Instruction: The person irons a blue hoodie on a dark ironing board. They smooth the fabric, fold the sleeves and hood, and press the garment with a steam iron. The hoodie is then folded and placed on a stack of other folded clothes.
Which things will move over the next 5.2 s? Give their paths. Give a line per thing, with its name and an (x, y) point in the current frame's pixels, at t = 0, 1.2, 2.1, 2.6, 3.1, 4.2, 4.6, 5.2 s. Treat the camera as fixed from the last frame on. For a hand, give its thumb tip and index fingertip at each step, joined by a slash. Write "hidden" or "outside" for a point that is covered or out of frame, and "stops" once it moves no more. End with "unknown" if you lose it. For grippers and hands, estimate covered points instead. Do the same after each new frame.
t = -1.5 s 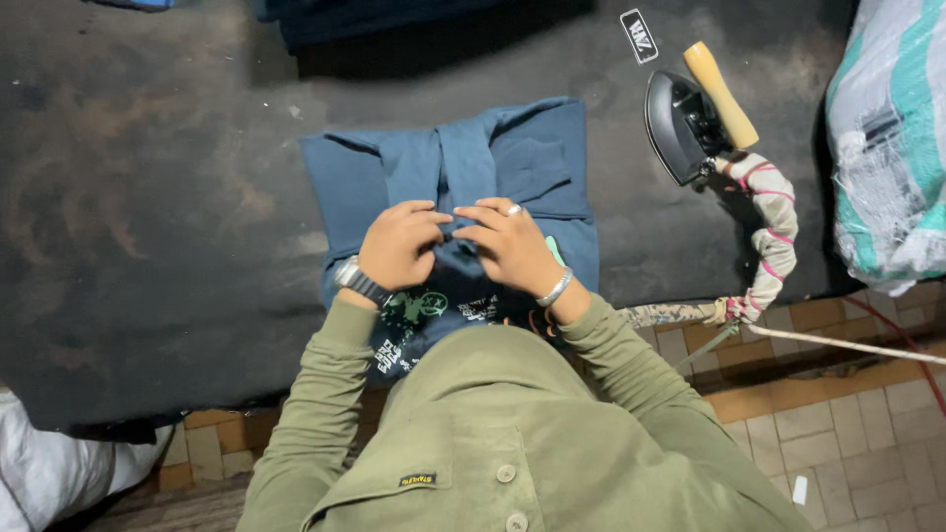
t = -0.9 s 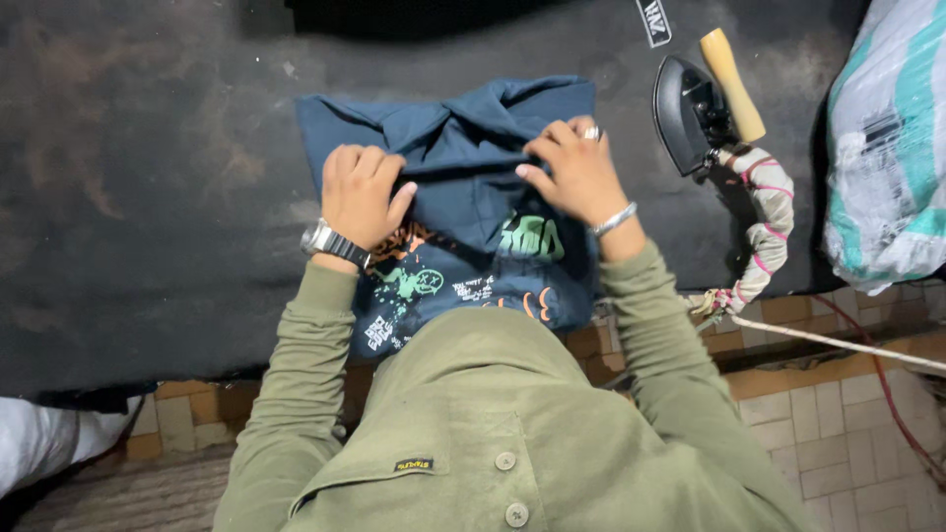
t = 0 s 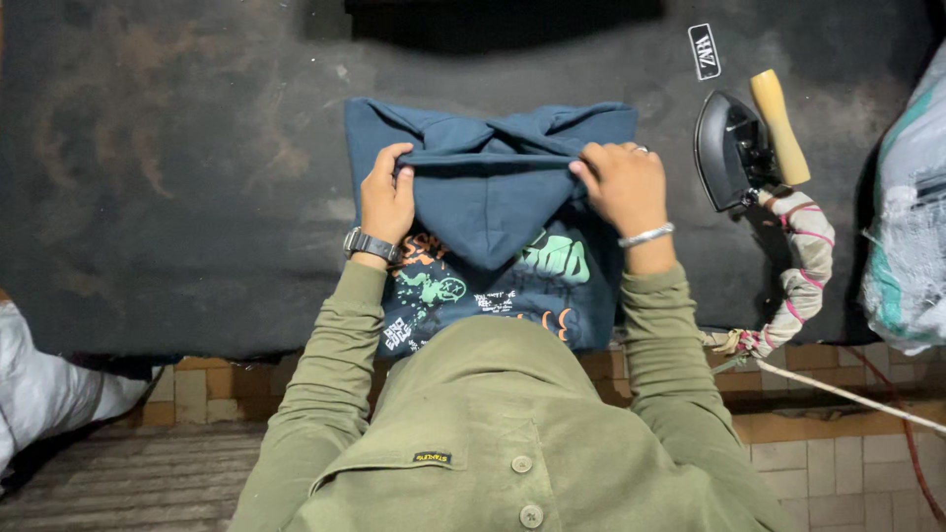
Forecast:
blue printed hoodie: (491, 225) (483, 240) (462, 211) (457, 142) (464, 139) (479, 174) stops
steam iron with wooden handle: (746, 145) (746, 145) (746, 145) (746, 145) (746, 145) (695, 137) (534, 161) (569, 170)
left hand: (407, 165)/(407, 144) (392, 194)/(387, 174) (339, 327)/(321, 320) (306, 104)/(273, 79) (309, 193)/(305, 193) (437, 200)/(431, 156) (374, 183)/(383, 164) (303, 233)/(296, 226)
right hand: (574, 168)/(594, 163) (515, 241)/(531, 204) (580, 331)/(592, 333) (612, 122)/(624, 107) (602, 191)/(614, 194) (678, 146)/(701, 135) (523, 161)/(535, 132) (559, 172)/(574, 153)

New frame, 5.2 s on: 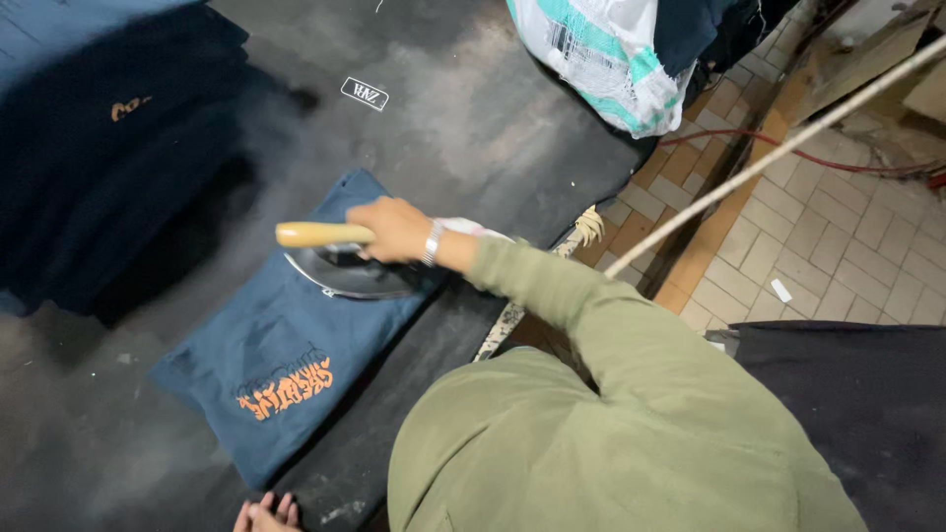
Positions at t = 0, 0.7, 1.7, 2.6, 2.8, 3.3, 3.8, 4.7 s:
blue printed hoodie: (288, 337) (274, 297) (295, 294) (295, 294) (295, 294) (299, 314) (295, 305) (237, 309)
steam iron with wooden handle: (352, 259) (320, 304) (250, 420) (445, 159) (437, 166) stops
left hand: (232, 488)/(225, 486) (257, 430)/(259, 428) (245, 443)/(247, 444) (232, 460)/(231, 464) (229, 461)/(229, 466) (358, 355)/(338, 344) (436, 298)/(399, 248) (35, 474)/(19, 416)
right hand: (361, 257)/(357, 235) (350, 296)/(345, 279) (274, 392)/(254, 386) (461, 132)/(463, 128) (436, 157)/(434, 127) (419, 268)/(439, 251) (420, 258)/(425, 235) (400, 265)/(376, 236)

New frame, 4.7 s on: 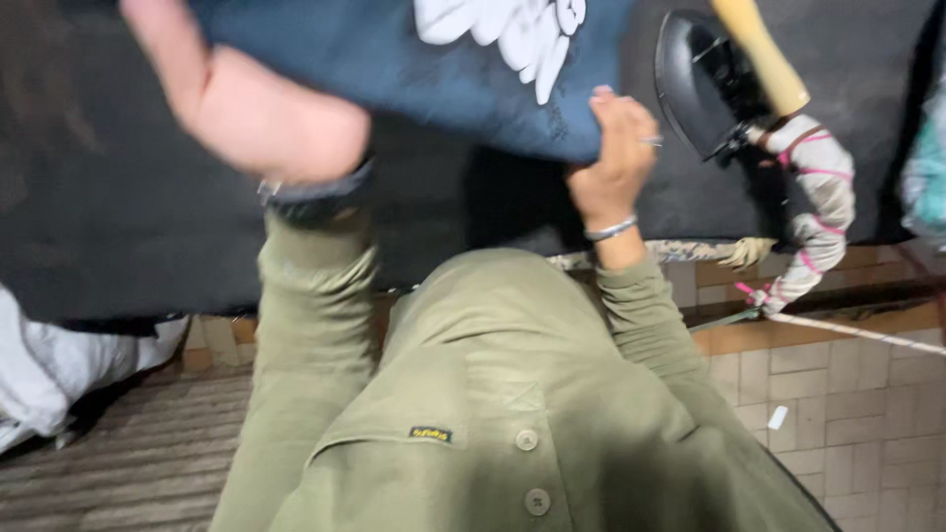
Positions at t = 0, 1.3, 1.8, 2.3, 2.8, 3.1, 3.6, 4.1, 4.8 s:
blue printed hoodie: (429, 59) (495, 107) stops
steam iron with wooden handle: (721, 77) (658, 68) (596, 12) (599, 42) (636, 49) (588, 2) (422, 56) (417, 176) (699, 87)
left hand: (190, 70)/outside (469, 174)/(456, 122) (463, 178)/(450, 126) (466, 180)/(456, 128) (365, 160)/(362, 147) (325, 204)/(318, 193) (361, 200)/(358, 193) (315, 122)/(310, 109) unknown
right hand: (584, 146)/(596, 99) (670, 75)/(703, 54) (603, 26)/(618, 9) (623, 38)/(631, 32) (634, 48)/(672, 20) (601, 8)/outside (416, 51)/(424, 28) (428, 189)/(422, 180) (734, 100)/(739, 97)

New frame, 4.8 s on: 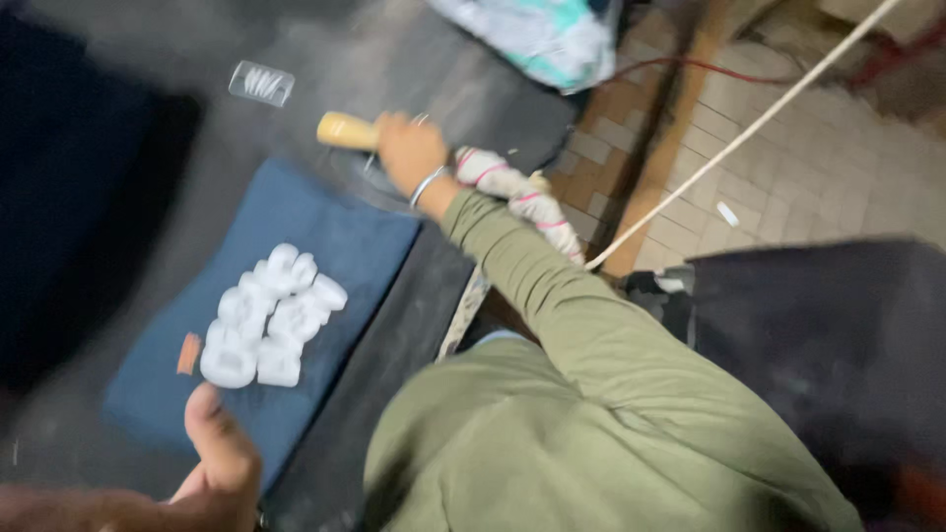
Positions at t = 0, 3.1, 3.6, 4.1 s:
blue printed hoodie: (266, 318) (265, 342) (263, 344) (272, 341)
steam iron with wooden handle: (377, 160) (402, 121) stops
right hand: (403, 141)/(404, 136) (374, 249)/(390, 228) (384, 246)/(390, 235) (386, 244)/(392, 234)

